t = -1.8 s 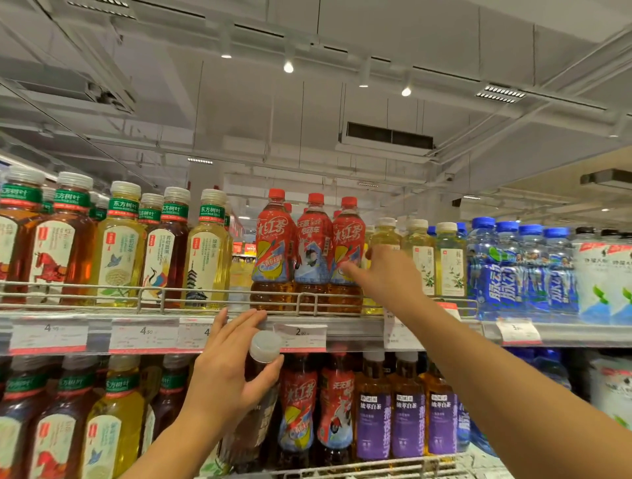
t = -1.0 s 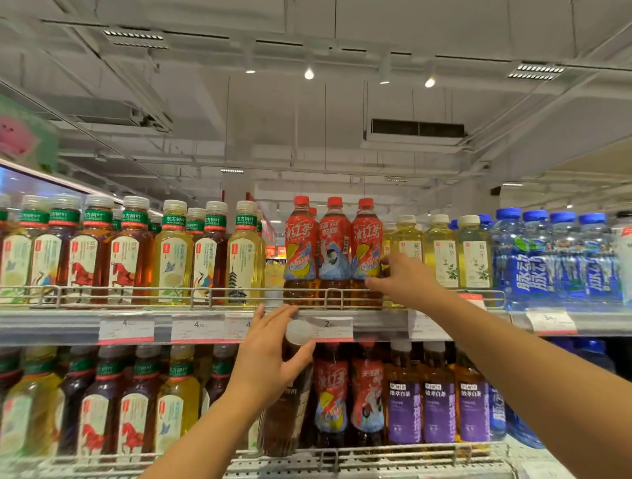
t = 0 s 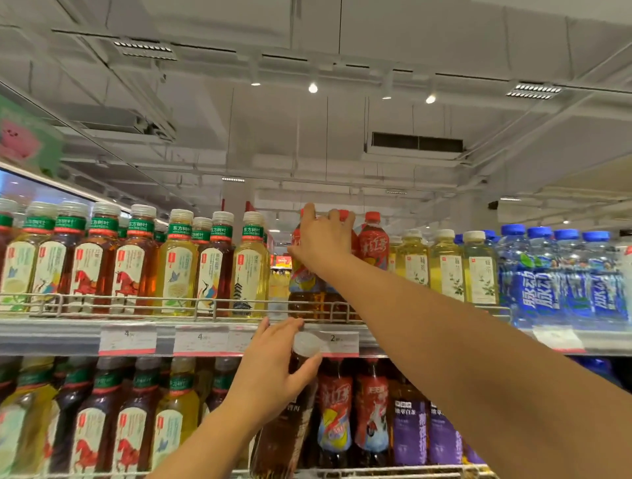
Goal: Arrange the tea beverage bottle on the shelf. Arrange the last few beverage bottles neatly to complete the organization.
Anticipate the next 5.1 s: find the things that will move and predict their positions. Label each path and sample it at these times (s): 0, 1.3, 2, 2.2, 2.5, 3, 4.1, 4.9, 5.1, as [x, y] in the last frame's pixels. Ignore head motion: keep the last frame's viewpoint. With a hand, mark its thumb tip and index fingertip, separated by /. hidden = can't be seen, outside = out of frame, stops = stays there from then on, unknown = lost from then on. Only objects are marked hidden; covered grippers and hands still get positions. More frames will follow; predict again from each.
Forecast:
brown tea bottle with white cap: [284, 417] [412, 472] outside outside outside outside outside stops
left hand: [322, 346]/[306, 308] [428, 389]/[384, 342] outside outside outside outside outside outside outside
right hand: [288, 246]/[313, 207] [409, 429]/[403, 377] outside outside outside outside outside outside outside

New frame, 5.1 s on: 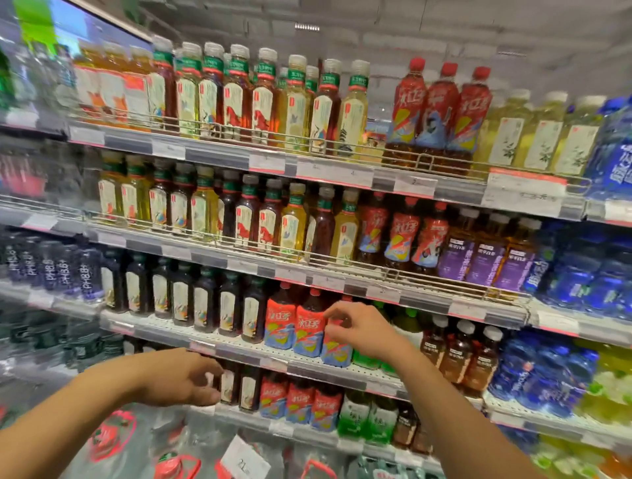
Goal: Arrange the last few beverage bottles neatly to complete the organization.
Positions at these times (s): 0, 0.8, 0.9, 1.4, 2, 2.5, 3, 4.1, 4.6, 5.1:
yellow tea bottle with bird label: [204, 205] [204, 205] [204, 205] [204, 205] [204, 205] [204, 205] [204, 205] [204, 205] [230, 223] [225, 223]
left hand: [220, 397]/[225, 370] [296, 293]/[297, 260] [296, 295]/[297, 264] [282, 304]/[287, 279] [297, 242]/[305, 230] [327, 206]/[319, 207] [326, 206]/[313, 206] [197, 203]/[199, 202] [201, 191]/[192, 185] [211, 183]/[196, 188]
right hand: [324, 327]/[324, 319] [369, 215]/[383, 213] [363, 216]/[379, 212] [374, 217]/[385, 215] [357, 220]/[362, 206] [338, 228]/[353, 222] [338, 227]/[359, 201] [306, 216]/[324, 213] [301, 218]/[319, 207] [298, 237]/[309, 227]

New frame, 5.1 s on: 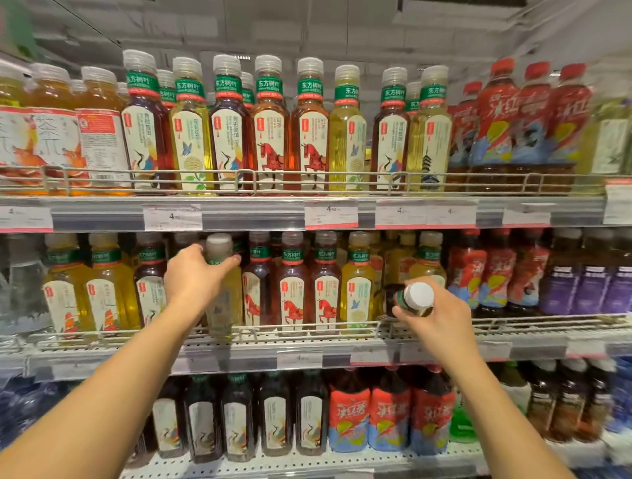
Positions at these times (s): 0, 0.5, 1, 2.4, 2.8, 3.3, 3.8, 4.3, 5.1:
dark tea bottle with crane label: [407, 299] [368, 291] [232, 280] [214, 307] [212, 308] [219, 289] stops
yellow tea bottle with bird label: [224, 288] [157, 355] [197, 385] [181, 389] [175, 389] [170, 389] [173, 392] [178, 389] [286, 382]
left hand: [238, 254]/[214, 264] [172, 322]/[155, 307] [217, 342]/[204, 315] [209, 351]/[201, 331] [197, 353]/[192, 321] [199, 358]/[194, 323] [200, 357]/[192, 323] [203, 355]/[193, 325] [308, 341]/[291, 308]
right hand: [392, 310]/[407, 293] [362, 294]/[379, 276] [226, 269]/[242, 263] [169, 258]/[189, 261] [175, 260]/[175, 260] [211, 257]/[213, 254] [240, 248]/[260, 251] [247, 253]/[253, 249] [285, 411]/[303, 353]

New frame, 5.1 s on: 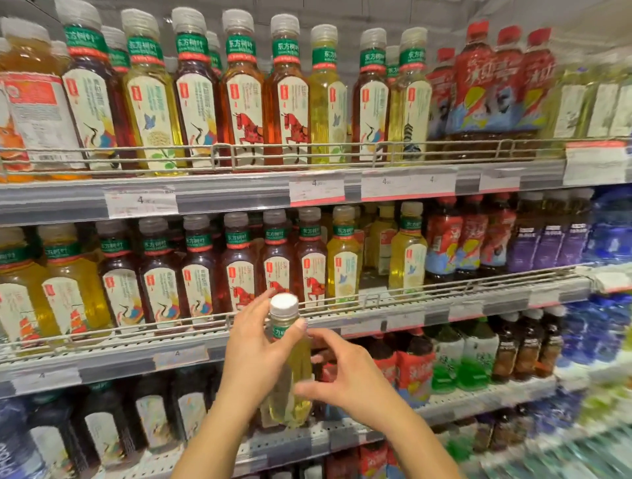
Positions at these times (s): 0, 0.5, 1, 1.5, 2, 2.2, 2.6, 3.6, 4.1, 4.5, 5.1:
yellow tea bottle with bird label: [287, 361] [407, 279] [377, 260] stops
left hand: [306, 318]/[284, 288] [373, 263]/[360, 249] [357, 253]/[333, 222] [356, 260]/[333, 217] [364, 259]/[329, 219] [366, 252]/[349, 222] [397, 237]/[373, 229] [356, 243]/[331, 223] [368, 244]/[337, 224] [369, 222]/[364, 196] [346, 215]/[338, 180]
right hand: [290, 389]/[300, 332] [401, 294]/[412, 259] [379, 272]/[389, 229] [378, 260]/[390, 233] [392, 266]/[397, 239] [418, 260]/[424, 245] [409, 259]/[433, 237] [402, 263]/[414, 262] [404, 268]/[413, 267] [415, 210]/[412, 207] [363, 64]/[391, 2]

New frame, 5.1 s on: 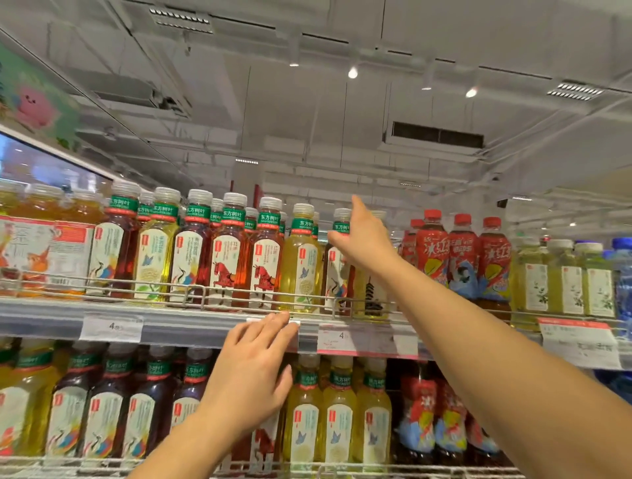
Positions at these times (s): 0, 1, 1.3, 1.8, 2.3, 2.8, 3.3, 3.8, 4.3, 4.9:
dark tea bottle with crane label: [339, 265] [341, 265] [345, 272] [281, 345] [235, 344] [228, 351] [227, 351] [230, 349] [234, 349] [195, 264]
yellow tea bottle with bird label: [157, 247] [157, 247] [157, 247] [157, 247] [157, 247] [160, 248] [160, 248] [145, 184] [81, 328] [71, 377]
left hand: [290, 369]/[293, 328] [294, 368]/[295, 323] [294, 366]/[298, 321] [163, 329]/[172, 309] [132, 247]/[131, 212] [177, 205]/[142, 191] [187, 215]/[157, 215] [158, 147]/[143, 133] [114, 282]/[102, 266] [92, 330]/[96, 307]
right hand: [327, 234]/[354, 194] [329, 260]/[342, 243] [345, 255]/[358, 241] [281, 280]/[285, 286] [221, 286]/[235, 280] [217, 284]/[233, 288] [219, 283]/[234, 289] [221, 283]/[232, 291] [211, 287]/[228, 296] [163, 204]/[173, 215]

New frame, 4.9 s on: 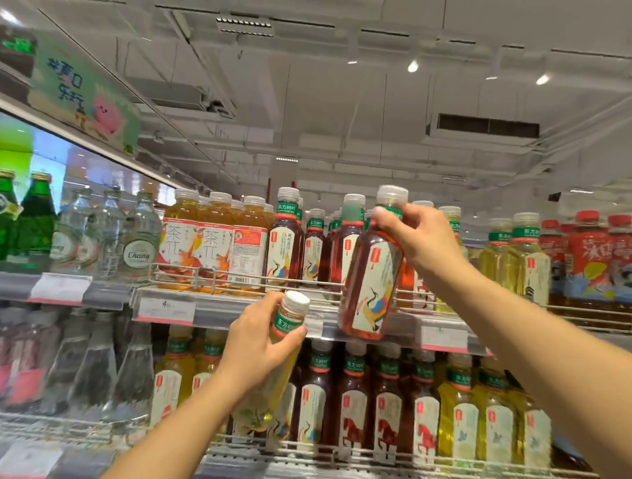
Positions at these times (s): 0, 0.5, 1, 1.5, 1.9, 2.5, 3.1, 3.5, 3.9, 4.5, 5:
dark tea bottle with crane label: [373, 267] [321, 223] [320, 246] [315, 247] stops
yellow tea bottle with bird label: [272, 367] [276, 370] [276, 372] [273, 369] [374, 351] [555, 270] [491, 260] [493, 267] [497, 268] stops
left hand: [306, 327]/[295, 305] [306, 326]/[295, 310] [305, 324]/[295, 308] [311, 321]/[297, 307] [405, 299]/[384, 282] [499, 315]/[483, 302] [461, 364]/[459, 335] [457, 367]/[454, 337] [459, 365]/[456, 337] [464, 356]/[458, 333] [480, 249]/[469, 223]
right hand: [374, 212]/[374, 222] [304, 179]/[320, 186] [308, 206]/[324, 199] [315, 324]/[316, 305] [380, 376]/[387, 323] [544, 278]/[555, 233] [476, 256]/[496, 221] [486, 262]/[490, 236] [497, 261]/[495, 226] [524, 269]/[545, 265] [535, 269]/[548, 269]

